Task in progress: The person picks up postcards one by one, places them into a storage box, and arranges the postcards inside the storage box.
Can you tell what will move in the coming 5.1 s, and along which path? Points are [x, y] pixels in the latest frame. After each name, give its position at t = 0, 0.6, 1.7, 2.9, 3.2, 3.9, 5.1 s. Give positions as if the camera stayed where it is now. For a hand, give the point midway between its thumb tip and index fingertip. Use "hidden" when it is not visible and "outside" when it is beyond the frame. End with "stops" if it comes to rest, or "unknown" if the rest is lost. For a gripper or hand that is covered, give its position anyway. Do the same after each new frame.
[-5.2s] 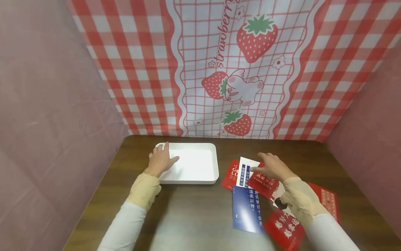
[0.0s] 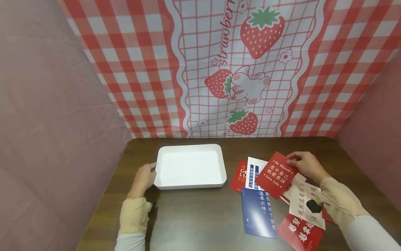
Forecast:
red 'Be Myself, Love Life' postcard: [276, 175] [264, 164] [242, 156] [216, 162] [211, 165] [205, 168] [192, 173]
right hand: [288, 160] [280, 154] [260, 150] [233, 156] [227, 158] [219, 162] [210, 167]

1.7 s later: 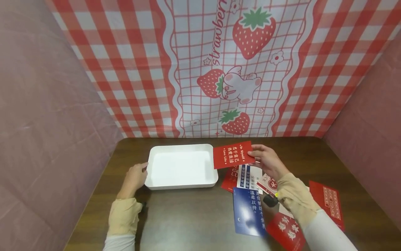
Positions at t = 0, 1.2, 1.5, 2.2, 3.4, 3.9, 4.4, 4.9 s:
red 'Be Myself, Love Life' postcard: [234, 155] [208, 162] [204, 165] [197, 168] [185, 173] stops
right hand: [252, 149] [225, 156] [220, 158] [212, 162] [203, 167] [208, 166] [218, 164] [224, 165]

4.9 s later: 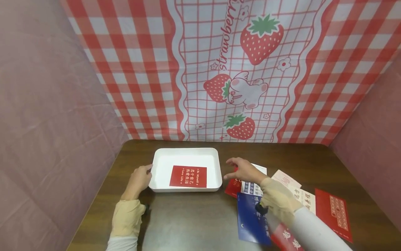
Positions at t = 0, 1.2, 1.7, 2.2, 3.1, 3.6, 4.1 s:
right hand: [229, 169] [246, 171] [250, 174] [252, 174] [254, 174] [256, 172] [257, 169]

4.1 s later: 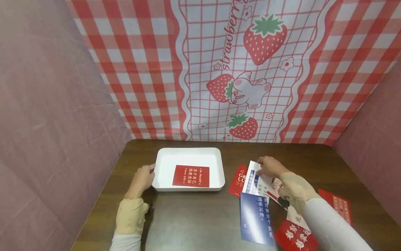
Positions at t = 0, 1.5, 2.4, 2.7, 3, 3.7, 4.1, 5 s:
white postcard with blue stripes: [257, 181] [254, 175] [251, 162] [248, 159] [244, 158] [234, 156] [230, 157] [218, 161]
right hand: [259, 169] [262, 157] [264, 148] [262, 147] [260, 146] [250, 148] [246, 149] [235, 153]

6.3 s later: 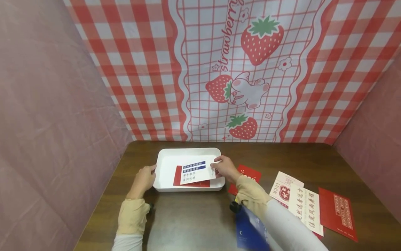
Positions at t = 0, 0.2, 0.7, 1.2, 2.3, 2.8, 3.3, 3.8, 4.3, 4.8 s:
white postcard with blue stripes: [198, 172] [195, 173] [191, 177] stops
right hand: [216, 163] [214, 166] [215, 167] [222, 161] [236, 169] [242, 175] [245, 176] [248, 172] [252, 169] [252, 164]

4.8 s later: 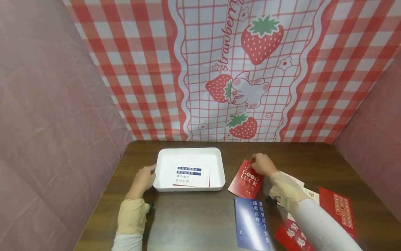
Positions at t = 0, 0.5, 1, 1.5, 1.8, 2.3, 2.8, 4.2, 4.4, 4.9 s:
red 'Good Luck' postcard: [246, 180] [246, 177] [245, 174] [245, 170] [244, 167] [244, 163] [242, 159] [221, 160] [217, 160] [205, 164]
right hand: [252, 164] [255, 158] [255, 155] [256, 152] [257, 150] [260, 147] [259, 145] [240, 150] [237, 151] [224, 155]

